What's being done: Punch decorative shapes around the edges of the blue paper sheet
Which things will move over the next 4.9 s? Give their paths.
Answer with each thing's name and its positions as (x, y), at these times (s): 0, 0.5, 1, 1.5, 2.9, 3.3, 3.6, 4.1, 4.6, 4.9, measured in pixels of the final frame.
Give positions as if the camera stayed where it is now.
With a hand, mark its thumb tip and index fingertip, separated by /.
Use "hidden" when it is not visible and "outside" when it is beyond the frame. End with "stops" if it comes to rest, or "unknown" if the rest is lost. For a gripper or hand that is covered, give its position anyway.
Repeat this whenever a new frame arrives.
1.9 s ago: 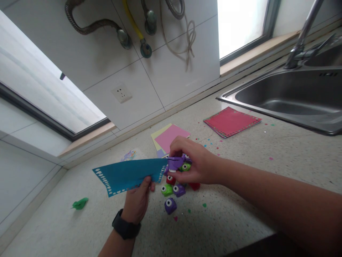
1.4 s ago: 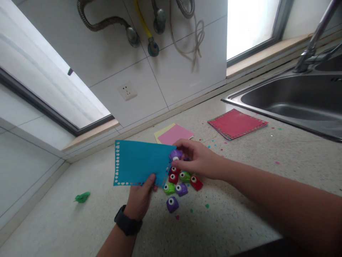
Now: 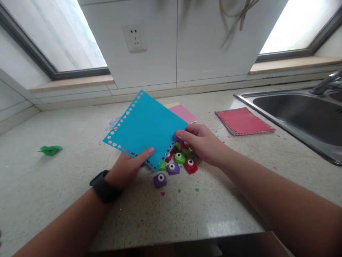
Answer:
blue paper sheet: (145, 129) (145, 129) (145, 129) (145, 129) (145, 128) (144, 128) (142, 129) (140, 124) (147, 125) (150, 126)
purple craft punch: (177, 137) (177, 138) (177, 139) (177, 139) (177, 142) (180, 133) (186, 125) (188, 132) stops
left hand: (153, 148)/(151, 134) (154, 148)/(150, 134) (156, 148)/(151, 133) (155, 148)/(152, 134) (155, 148)/(153, 135) (153, 146)/(152, 138) (152, 144)/(151, 136) (147, 143)/(148, 151) (148, 143)/(149, 144) (150, 143)/(149, 141)
right hand: (174, 131)/(179, 142) (174, 131)/(180, 143) (175, 131)/(180, 143) (174, 132)/(180, 143) (173, 133)/(178, 143) (178, 125)/(181, 134) (186, 118)/(185, 128) (186, 125)/(191, 135) (186, 127)/(188, 127) (185, 130)/(187, 132)

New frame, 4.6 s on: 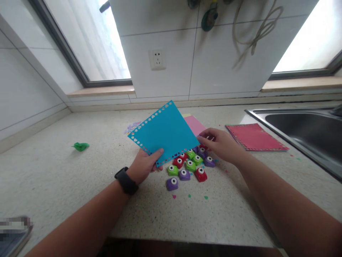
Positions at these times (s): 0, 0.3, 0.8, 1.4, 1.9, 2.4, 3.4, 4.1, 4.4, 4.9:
blue paper sheet: (164, 133) (166, 135) (169, 136) (158, 129) (151, 126) (150, 126) (155, 127) (155, 128) (153, 129) (147, 134)
red craft punch: (178, 163) (178, 163) (178, 163) (178, 163) (178, 163) (178, 163) (178, 163) (200, 132) (214, 120) (226, 132)
left hand: (164, 149)/(163, 150) (166, 149)/(164, 147) (167, 150)/(164, 154) (161, 144)/(159, 141) (155, 140)/(151, 143) (155, 141)/(151, 144) (159, 141)/(155, 140) (160, 142)/(156, 141) (162, 145)/(157, 141) (160, 144)/(153, 146)
right hand: (198, 138)/(199, 138) (197, 140)/(198, 142) (197, 142)/(200, 147) (201, 145)/(200, 147) (187, 183)/(175, 159) (211, 150)/(206, 148) (181, 157)/(178, 152) (195, 131)/(201, 133) (209, 126)/(206, 118) (205, 146)/(211, 130)

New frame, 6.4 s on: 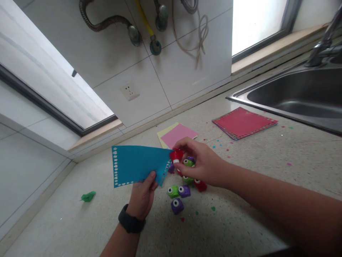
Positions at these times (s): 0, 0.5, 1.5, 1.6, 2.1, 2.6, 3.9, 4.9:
blue paper sheet: (140, 164) (146, 161) (151, 161) stops
left hand: (154, 171)/(150, 169) (157, 173)/(152, 163) (158, 174)/(154, 162) (158, 174)/(153, 162) (158, 174)/(153, 161) (159, 175)/(152, 161) (160, 174)/(155, 162) (160, 175)/(156, 162)
right hand: (176, 165)/(174, 151) (175, 159)/(173, 155) (172, 157)/(178, 162) stops

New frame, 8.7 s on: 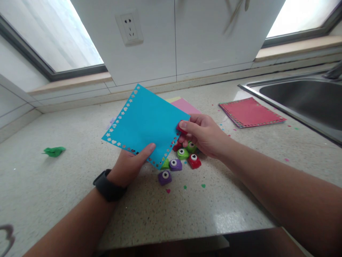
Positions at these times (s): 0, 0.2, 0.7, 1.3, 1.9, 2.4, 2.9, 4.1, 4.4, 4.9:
blue paper sheet: (145, 124) (145, 124) (145, 124) (146, 125) (145, 125) (146, 123) (144, 126) (155, 122) stops
red craft punch: (182, 127) (182, 127) (182, 128) (182, 127) (181, 129) (181, 130) (187, 118) hidden hidden hidden
left hand: (154, 143)/(149, 128) (154, 143)/(149, 129) (155, 143)/(150, 128) (155, 143)/(151, 129) (155, 142)/(151, 129) (155, 142)/(154, 130) (153, 141)/(149, 134) (151, 140)/(153, 141) (150, 139)/(153, 140) (150, 138)/(154, 137)
right hand: (177, 124)/(180, 128) (177, 123)/(181, 129) (177, 124)/(181, 129) (177, 122)/(181, 129) (176, 124)/(181, 129) (175, 126)/(178, 131) (185, 113)/(184, 120) (186, 131)/(181, 130) (184, 134)/(184, 136) (188, 132)/(184, 134)

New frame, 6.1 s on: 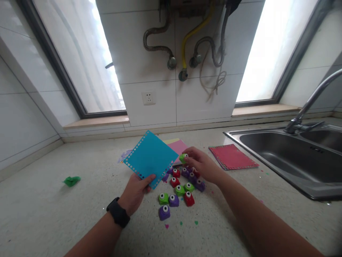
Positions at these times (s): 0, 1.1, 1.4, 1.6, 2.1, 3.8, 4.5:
blue paper sheet: (151, 158) (139, 170) (139, 169) (141, 169) (148, 160) hidden (155, 160)
green craft punch: (184, 158) (180, 169) (181, 168) (180, 168) (182, 163) (179, 165) (180, 165)
right hand: (183, 158)/(182, 156) (181, 177)/(183, 165) (181, 175)/(184, 163) (181, 176)/(183, 163) (181, 164)/(180, 164) (177, 164)/(180, 169) (177, 163)/(180, 169)

